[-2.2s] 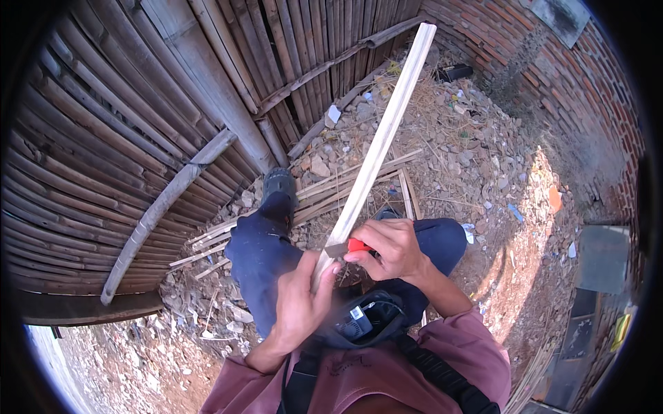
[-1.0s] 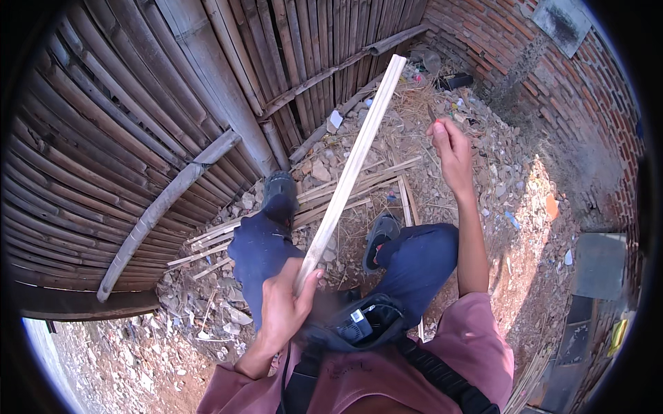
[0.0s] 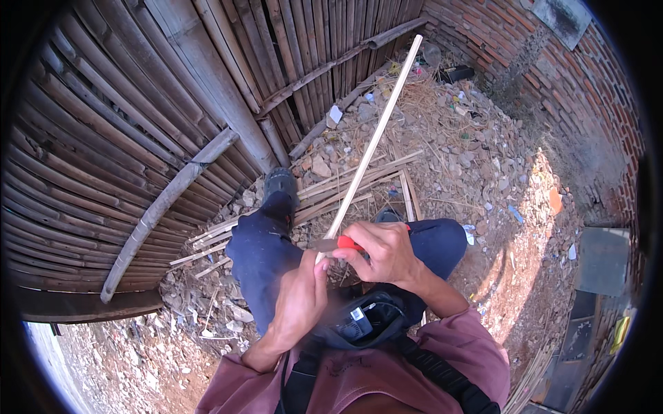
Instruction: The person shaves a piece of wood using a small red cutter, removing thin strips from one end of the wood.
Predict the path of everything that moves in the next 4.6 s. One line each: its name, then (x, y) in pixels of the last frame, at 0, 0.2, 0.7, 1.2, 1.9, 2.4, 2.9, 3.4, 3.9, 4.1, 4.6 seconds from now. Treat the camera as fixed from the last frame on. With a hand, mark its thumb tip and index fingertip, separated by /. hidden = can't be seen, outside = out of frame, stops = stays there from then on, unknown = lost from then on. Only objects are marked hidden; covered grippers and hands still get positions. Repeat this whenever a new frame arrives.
long pale bamboo strip: (368, 156) (371, 154) (377, 163) (378, 199) (362, 156) (380, 157) (390, 197) (377, 174) (383, 168) stops
small red cutter knife: (351, 244) (352, 242) (408, 166) (472, 82) (402, 189) (362, 240) (463, 118) (389, 207) (362, 246) stops
left hand: (325, 262)/(321, 260) (325, 261)/(320, 259) (321, 272)/(317, 276) (319, 290)/(313, 296) (327, 260)/(320, 259) (338, 261)/(331, 256) (339, 286)/(329, 289) (333, 261)/(320, 257) (340, 264)/(332, 260) stops
right hand: (331, 253)/(352, 243) (332, 252)/(353, 242) (390, 164)/(402, 175) (470, 73)/(464, 87) (388, 203)/(389, 184) (343, 256)/(362, 236) (465, 118)/(450, 131) (384, 217)/(375, 205) (342, 261)/(362, 243) (340, 260)/(363, 242) (340, 253)/(367, 236)

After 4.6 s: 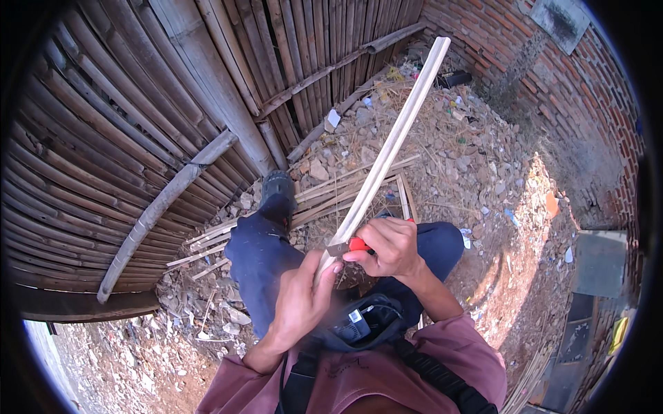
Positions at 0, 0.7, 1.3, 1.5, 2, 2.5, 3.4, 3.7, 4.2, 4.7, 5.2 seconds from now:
long pale bamboo strip: (380, 168) (361, 166) (371, 165) (371, 164) (363, 162) (359, 201) (369, 193) (359, 191) (340, 173) (375, 174) (343, 165)
small red cutter knife: (359, 244) (373, 232) (356, 247) (356, 244) (369, 213) (455, 105) (464, 120) (483, 114) (436, 129) (429, 142) (394, 155)
left hand: (337, 266)/(330, 260) (324, 265)/(322, 271) (331, 266)/(326, 265) (331, 266)/(322, 268) (325, 267)/(317, 273) (312, 286)/(305, 287) (315, 283)/(307, 284) (308, 284)/(302, 289) (304, 273)/(314, 283) (323, 260)/(332, 250) (316, 229)/(328, 217)
right hand: (338, 255)/(365, 238) (356, 242)/(369, 225) (337, 262)/(358, 245) (336, 258)/(362, 241) (353, 212)/(377, 207) (449, 102)/(447, 112) (447, 93)/(441, 85) (474, 86)/(469, 83) (416, 115)/(403, 98) (399, 132)/(394, 110) (394, 161)/(390, 147)

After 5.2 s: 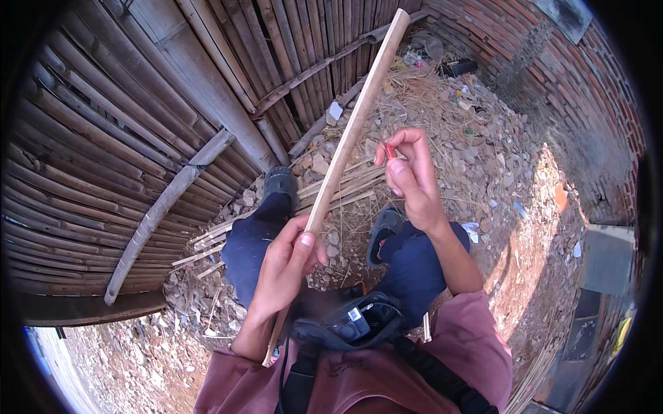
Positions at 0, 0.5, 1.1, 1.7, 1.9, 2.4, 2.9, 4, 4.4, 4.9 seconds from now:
long pale bamboo strip: (338, 166) (339, 159) (322, 150) (331, 145) stops
small red cutter knife: (392, 155) (358, 192) (345, 205) (333, 219) (330, 219) (331, 218) (334, 216) (335, 213) stops
left hand: (311, 234)/(323, 220) (313, 233)/(316, 210) (306, 222)/(306, 204) (314, 232)/(313, 206) (308, 226)/(312, 204) (308, 225)/(314, 212) (306, 222)/(319, 220) (304, 220)/(315, 215) (307, 221)/(318, 228) (308, 218)/(317, 226)
right hand: (391, 162)/(388, 146) (342, 201)/(349, 182) (336, 216)/(341, 199) (326, 230)/(328, 214) (325, 231)/(325, 216) (324, 230)/(327, 217) (325, 230)/(330, 217) (323, 229)/(327, 213) (324, 225)/(328, 210) (327, 223)/(327, 206)

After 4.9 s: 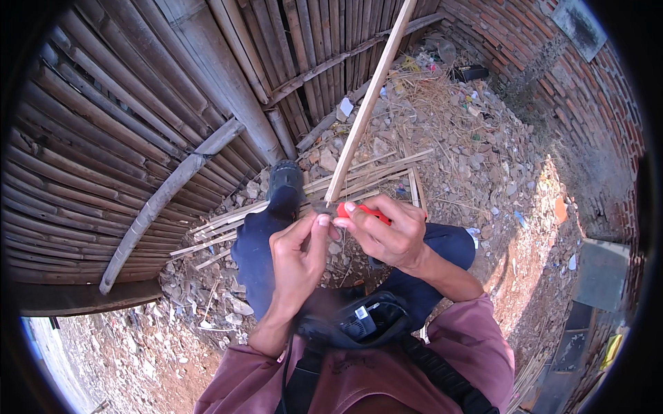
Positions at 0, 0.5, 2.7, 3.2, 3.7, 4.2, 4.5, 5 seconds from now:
long pale bamboo strip: (351, 145) (350, 141) (352, 149) (352, 150) (355, 168) (375, 174) (373, 181) (372, 182)
small red cutter knife: (358, 212) (357, 210) (350, 209) (355, 205) (447, 129) (400, 175) stops
left hand: (325, 218)/(333, 226) (323, 216)/(328, 228) (329, 224)/(331, 232) (330, 223)/(329, 224) (328, 245)/(328, 230) (342, 244)/(349, 229) (314, 371)/(314, 340) outside
right hand: (344, 224)/(347, 207) (341, 222)/(343, 205) (344, 222)/(347, 207) (346, 218)/(349, 205) (433, 118)/(436, 124) (395, 157)/(371, 149) (388, 152)/(374, 162) (386, 155)/(374, 163)

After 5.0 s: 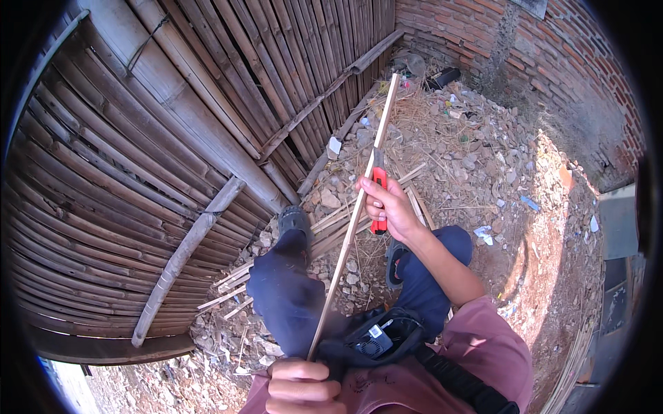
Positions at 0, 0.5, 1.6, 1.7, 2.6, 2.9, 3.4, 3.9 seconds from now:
long pale bamboo strip: (358, 207) (369, 211) (336, 181) (334, 183) (315, 182) (327, 185) (333, 181) (341, 184)
small red cutter knife: (378, 193) (388, 191) (348, 230) (347, 230) (392, 149) (345, 229) (343, 239) (382, 166)
left hand: outside (337, 264)/(318, 240) (340, 252)/(338, 244) (339, 248)/(334, 246) (316, 240)/(322, 253) (335, 252)/(332, 248) (330, 249)/(332, 250) (337, 253)/(331, 255)
right hand: (364, 180)/(357, 190) (381, 172)/(372, 181) (340, 247)/(345, 225) (337, 244)/(345, 225) (382, 154)/(386, 153) (335, 245)/(341, 225) (334, 254)/(339, 235) (362, 171)/(374, 166)

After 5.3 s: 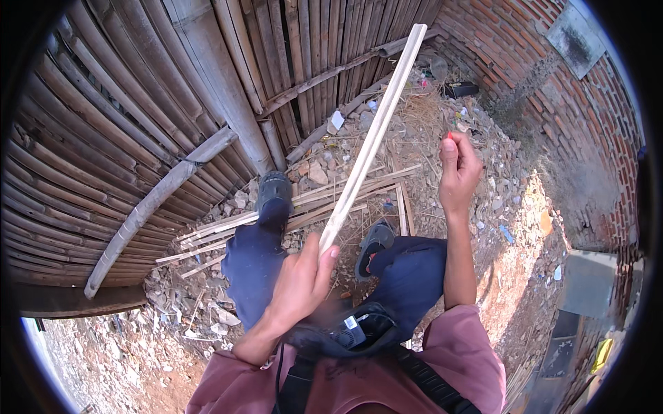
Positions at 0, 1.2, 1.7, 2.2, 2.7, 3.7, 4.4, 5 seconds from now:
long pale bamboo strip: (358, 174) (370, 178) (361, 163) (364, 167) (369, 181) (342, 210) (385, 197) (352, 169)
small red cutter knife: (451, 138) (443, 139) (365, 219) (364, 220) (407, 169) (449, 134) (430, 165) (383, 204)
left hand: (331, 252)/(323, 253) (337, 255)/(326, 257) (339, 250)/(326, 247) (336, 253)/(329, 246) (336, 262)/(327, 260) (311, 296)/(303, 303) (334, 270)/(335, 271) (320, 237)/(339, 248)
right hand: (438, 137)/(438, 142) (432, 141)/(435, 146) (347, 233)/(363, 214) (346, 236)/(360, 216) (381, 178)/(393, 171) (445, 126)/(435, 134) (428, 145)/(405, 133) (365, 214)/(378, 191)

